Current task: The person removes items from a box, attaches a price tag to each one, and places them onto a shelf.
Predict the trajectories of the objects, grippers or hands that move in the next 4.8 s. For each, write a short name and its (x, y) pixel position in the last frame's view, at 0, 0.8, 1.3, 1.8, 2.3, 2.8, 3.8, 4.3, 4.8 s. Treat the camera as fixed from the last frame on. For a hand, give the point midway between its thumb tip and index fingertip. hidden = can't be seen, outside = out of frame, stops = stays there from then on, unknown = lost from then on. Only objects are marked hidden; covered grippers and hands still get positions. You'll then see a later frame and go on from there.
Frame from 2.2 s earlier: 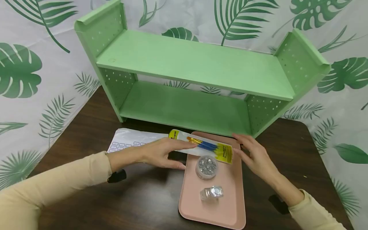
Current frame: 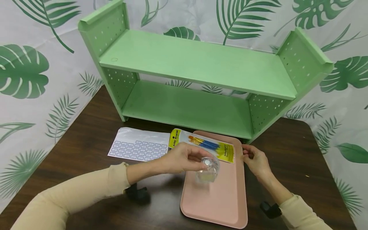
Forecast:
clear glass perfume bottle: (208, 171) (150, 163) (143, 166) (139, 165) stops
left hand: (210, 164) (154, 157) (146, 161) (141, 161) (141, 160) (132, 138) (121, 132) stops
right hand: (244, 151) (244, 150) (244, 151) (244, 151) (244, 151) (244, 151) (244, 151) (244, 151) (219, 133)

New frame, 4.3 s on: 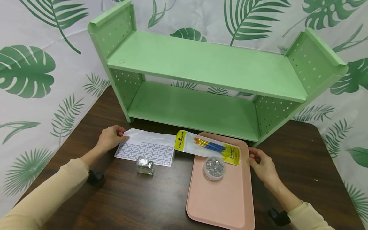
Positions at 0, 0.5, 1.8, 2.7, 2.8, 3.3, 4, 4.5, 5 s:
white sheet of price labels: (146, 148) (146, 148) (143, 148) (142, 148) (142, 146) (144, 140) (149, 143) (153, 145) (155, 144)
small blue-bordered price label: (144, 144) (144, 145) (143, 144) (142, 143) (141, 141) (143, 135) (152, 136) hidden hidden
left hand: (128, 135) (127, 135) (126, 135) (125, 132) (124, 131) (126, 123) (136, 121) (141, 120) (144, 121)
right hand: (251, 153) (225, 135) (177, 141) (175, 142) (175, 140) (181, 131) (159, 131) (157, 134) (158, 135)

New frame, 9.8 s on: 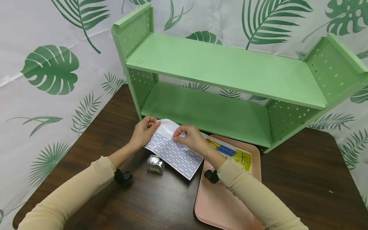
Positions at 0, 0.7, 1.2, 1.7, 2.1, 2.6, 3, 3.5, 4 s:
white sheet of price labels: (174, 148) (173, 149) (174, 149) (172, 145) (170, 145) (160, 146) (158, 146) (156, 142) (156, 142)
small blue-bordered price label: (173, 139) (173, 139) (173, 139) (172, 135) (172, 129) (180, 149) (185, 156) (185, 160) (185, 163)
left hand: (160, 123) (160, 123) (160, 123) (159, 123) (156, 123) (147, 125) (143, 125) (177, 149) (184, 163)
right hand: (176, 138) (176, 139) (177, 138) (176, 134) (176, 129) (182, 145) (186, 154) (186, 158) (188, 160)

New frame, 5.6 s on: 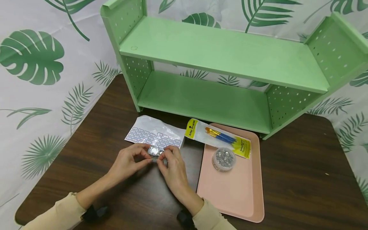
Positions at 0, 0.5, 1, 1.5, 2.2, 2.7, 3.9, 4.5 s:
clear glass perfume bottle: (156, 153) (156, 153) (156, 153) (157, 154) (158, 156) (159, 157) (172, 155) (202, 84)
small blue-bordered price label: (155, 160) (155, 160) (155, 159) (156, 159) (157, 159) hidden (172, 155) (206, 83)
left hand: (152, 160) (152, 159) (153, 159) (153, 159) (151, 158) (140, 126) (133, 81) (132, 82)
right hand: (161, 160) (162, 159) (162, 159) (162, 156) (162, 154) (163, 156) (179, 153) (215, 83)

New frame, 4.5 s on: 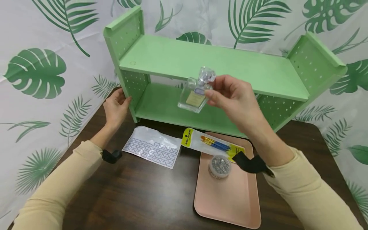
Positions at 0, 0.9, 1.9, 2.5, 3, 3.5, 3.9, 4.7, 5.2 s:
clear glass perfume bottle: (195, 92) (186, 50) (192, 48) stops
small blue-bordered price label: (200, 91) (187, 45) (192, 44) stops
right hand: (208, 91) (194, 42) (200, 41) (200, 41) (210, 37) (243, 60) (257, 113) (259, 148) (256, 150)

